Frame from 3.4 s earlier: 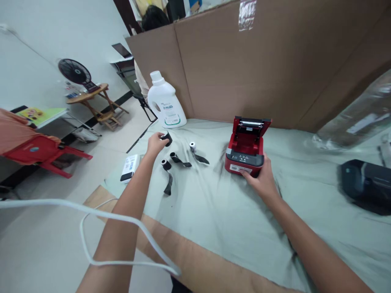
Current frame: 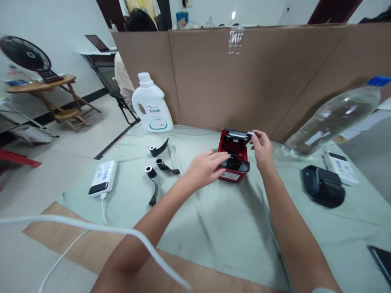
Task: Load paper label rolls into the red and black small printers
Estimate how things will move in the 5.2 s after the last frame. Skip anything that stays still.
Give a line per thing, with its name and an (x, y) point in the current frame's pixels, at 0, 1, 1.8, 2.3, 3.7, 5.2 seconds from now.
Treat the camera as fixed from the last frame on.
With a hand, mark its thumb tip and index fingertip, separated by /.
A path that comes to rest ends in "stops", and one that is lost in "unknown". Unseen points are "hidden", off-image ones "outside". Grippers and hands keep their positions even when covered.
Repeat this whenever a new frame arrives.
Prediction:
red label printer with black lid: (234, 158) (232, 161) (232, 160) (232, 160) (214, 144) (163, 138)
black label roll with white end: (154, 151) (154, 151) (154, 151) (154, 150) (137, 158) (137, 158)
left hand: (223, 169)/(229, 160) (221, 153)/(221, 149) (185, 143)/(183, 136) (151, 153)/(154, 148) (201, 142)/(204, 134) (154, 133)/(154, 124)
right hand: (251, 135)/(250, 132) (243, 159)/(239, 145) (255, 147)/(246, 150) (250, 150)/(245, 153) (210, 161)/(226, 137) (194, 153)/(198, 140)

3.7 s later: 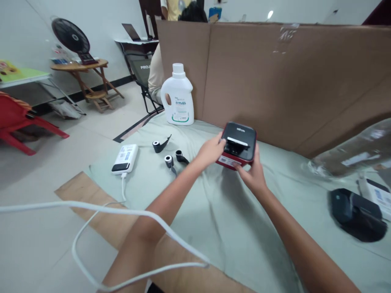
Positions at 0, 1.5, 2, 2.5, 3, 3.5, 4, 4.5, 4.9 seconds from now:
red label printer with black lid: (237, 146) (185, 132) (182, 130) stops
small black printer: (357, 214) (357, 214) (350, 212) (258, 179) (249, 181) stops
left hand: (226, 142)/(230, 135) (180, 125)/(181, 116) (251, 240)/(262, 225) (253, 242)/(263, 226) (243, 194)/(246, 195) (229, 178)/(240, 172) (228, 177)/(236, 172) (228, 177)/(236, 172) (227, 176)/(239, 170)
right hand: (232, 163)/(253, 141) (216, 152)/(220, 139) (340, 204)/(379, 207) (252, 178)/(267, 166) (254, 171)/(261, 166) (265, 178)/(260, 170) (263, 177)/(260, 172) (264, 178)/(260, 172) (269, 182)/(266, 181)

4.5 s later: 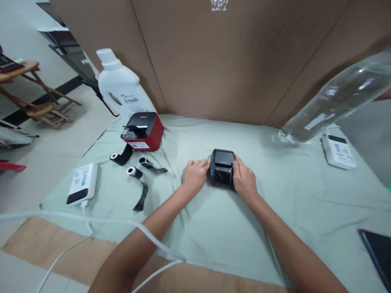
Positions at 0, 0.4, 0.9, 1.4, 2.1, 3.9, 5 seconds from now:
black label roll with white end: hidden hidden hidden hidden (224, 160) (146, 160) hidden
right hand: (235, 161)/(234, 155) (239, 166)/(237, 165) unknown

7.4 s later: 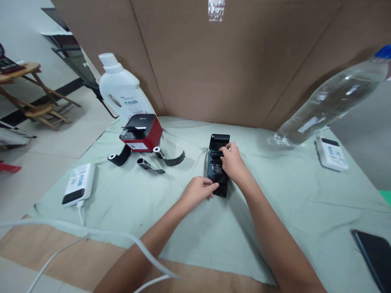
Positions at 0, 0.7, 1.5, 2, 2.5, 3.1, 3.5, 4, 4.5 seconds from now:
red label printer with black lid: (141, 133) (141, 133) (141, 133) (141, 133) (141, 133) (141, 133) (141, 133) (142, 133) (135, 118)
small black printer: (217, 165) (218, 165) (218, 166) (222, 167) (297, 161) (304, 164) stops
left hand: (219, 183)/(212, 195) (218, 188)/(207, 197) (219, 195)/(210, 203) (221, 198)/(215, 204) (221, 197)/(218, 202) (167, 150)/(173, 157) (121, 140)/(116, 133) (126, 133)/(133, 139) (119, 124)/(126, 136)
right hand: (223, 156)/(217, 152) (227, 145)/(222, 140) (218, 160)/(219, 150) (212, 163)/(219, 145) (288, 151)/(303, 142) (252, 148)/(263, 134) (157, 137)/(159, 130) (138, 144)/(150, 127) (138, 130)/(146, 102)

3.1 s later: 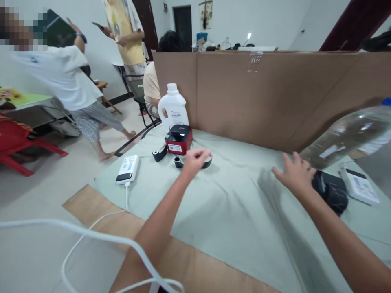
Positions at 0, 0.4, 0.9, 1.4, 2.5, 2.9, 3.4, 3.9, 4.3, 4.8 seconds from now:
red label printer with black lid: (179, 139) (179, 139) (179, 139) (184, 126) (256, 166) stops
left hand: (209, 151)/(210, 158) (166, 141)/(163, 136) (168, 137)/(171, 143) (173, 130)/(173, 139) (242, 166)/(242, 171) (242, 166)/(241, 169) (241, 166)/(239, 167) (238, 164)/(236, 169) (239, 163)/(233, 167) (238, 163)/(232, 167)
right hand: (274, 165)/(284, 154) (195, 143)/(194, 139) (177, 147)/(186, 136) (185, 135)/(193, 117) (254, 173)/(267, 161) (253, 175)/(268, 163) stops

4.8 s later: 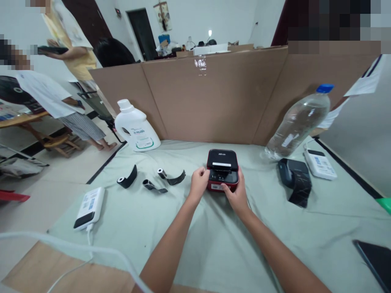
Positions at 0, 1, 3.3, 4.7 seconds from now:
black label roll with white end: (123, 182) (123, 182) (190, 168) (221, 167)
black label roll with white end: hidden (220, 167) (169, 160) (169, 160)
left hand: (208, 171)/(202, 177) (204, 171)/(204, 180) (196, 164)/(199, 169) (217, 178)/(221, 173)
right hand: (222, 182)/(238, 165) (226, 161)/(221, 162) (188, 165)/(194, 159) (229, 166)/(222, 161)

